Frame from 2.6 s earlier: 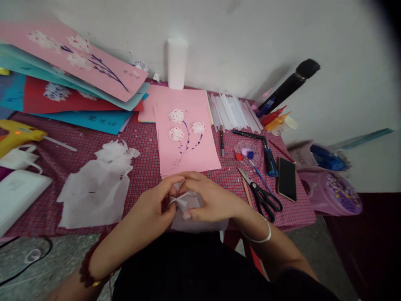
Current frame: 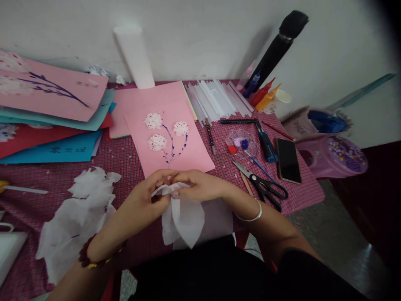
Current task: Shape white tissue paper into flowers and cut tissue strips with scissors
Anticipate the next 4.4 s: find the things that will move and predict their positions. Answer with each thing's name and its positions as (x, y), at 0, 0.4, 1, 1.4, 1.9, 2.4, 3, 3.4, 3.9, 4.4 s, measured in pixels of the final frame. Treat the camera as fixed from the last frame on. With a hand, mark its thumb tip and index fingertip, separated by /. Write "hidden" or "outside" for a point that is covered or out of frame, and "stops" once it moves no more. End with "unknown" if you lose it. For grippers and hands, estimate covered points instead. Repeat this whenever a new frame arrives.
crumpled white tissue paper: (180, 213) (184, 214) (179, 215) (165, 216) (165, 195) (169, 191) (176, 208) (175, 202) (174, 197) (155, 197)
left hand: (169, 194)/(179, 176) (172, 186)/(177, 175) (168, 186)/(171, 176) (138, 207)/(151, 193) (158, 223)/(159, 211) (155, 197)/(163, 181) (153, 203)/(171, 204) (154, 205)/(161, 203) (169, 200)/(168, 198) (151, 179)/(152, 194)
right hand: (172, 197)/(172, 196) (172, 189)/(176, 195) (173, 191)/(176, 196) (179, 187)/(180, 192) (165, 203)/(165, 195) (172, 198)/(168, 195) (168, 200)/(168, 190) (172, 184)/(176, 183) (171, 183)/(176, 182) (165, 225)/(162, 165)

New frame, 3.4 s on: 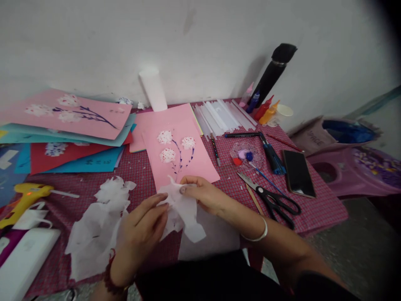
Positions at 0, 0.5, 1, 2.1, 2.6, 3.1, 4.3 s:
crumpled white tissue paper: (180, 208) (180, 204) (163, 203) (172, 202) (174, 197) (172, 197) (160, 194)
left hand: (162, 210)/(168, 209) (176, 208)/(175, 205) (161, 187)/(161, 200) (163, 205)/(161, 186) (177, 218)/(166, 195) (158, 193)/(156, 195) (143, 187)/(136, 187)
right hand: (178, 191)/(182, 191) (177, 191)/(182, 191) (171, 229)/(170, 174) (176, 190)/(178, 174) (177, 192)/(176, 181) (177, 195)/(176, 181) (176, 196)/(170, 177)

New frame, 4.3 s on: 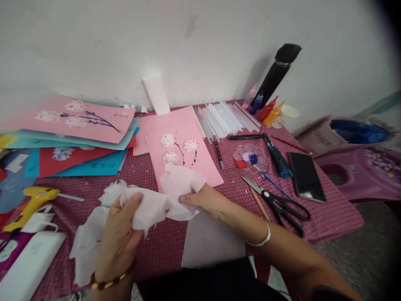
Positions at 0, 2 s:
crumpled white tissue paper: (163, 199) (133, 214)
left hand: (146, 192)/(139, 191) (131, 241)/(114, 211)
right hand: (179, 201)/(173, 181) (146, 201)/(145, 201)

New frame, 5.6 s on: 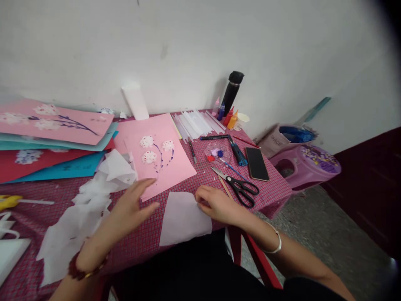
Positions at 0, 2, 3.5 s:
flat square white tissue sheet: (185, 217) (156, 214) (165, 242)
black-handled scissors: (236, 185) (221, 241) (218, 243)
left hand: (163, 207)/(163, 180) (160, 234)/(156, 221) (170, 265)/(169, 263)
right hand: (202, 203)/(199, 206) (242, 262)/(210, 239) (226, 264)/(213, 245)

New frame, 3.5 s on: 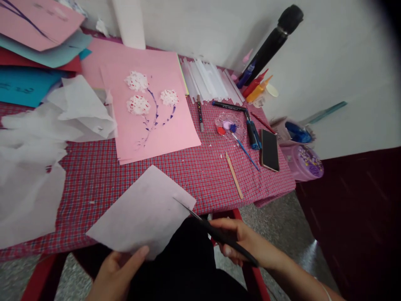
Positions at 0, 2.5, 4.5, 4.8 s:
flat square white tissue sheet: (144, 212) hidden (140, 237) (126, 241)
black-handled scissors: (213, 229) (200, 232) (185, 212) (205, 235)
right hand: (221, 257)/(203, 228) (208, 258)/(197, 239) (198, 230)/(183, 222) (223, 270)/(200, 239)

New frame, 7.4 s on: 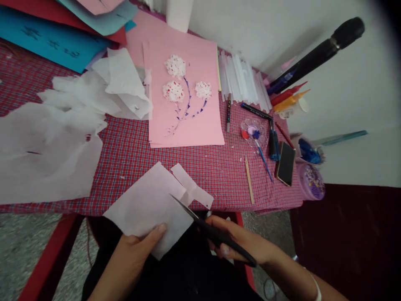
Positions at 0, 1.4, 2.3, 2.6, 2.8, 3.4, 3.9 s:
flat square white tissue sheet: hidden hidden (157, 218) (135, 216) (120, 214) (134, 210) (133, 209)
black-handled scissors: (209, 229) (196, 221) (193, 217) (202, 216) (213, 240) (205, 235) (204, 234)
right hand: (223, 257)/(206, 239) (198, 246)/(195, 233) (192, 232)/(191, 227) (214, 253)/(195, 225) (226, 277)/(206, 241) (210, 269)/(199, 238) (210, 262)/(201, 241)

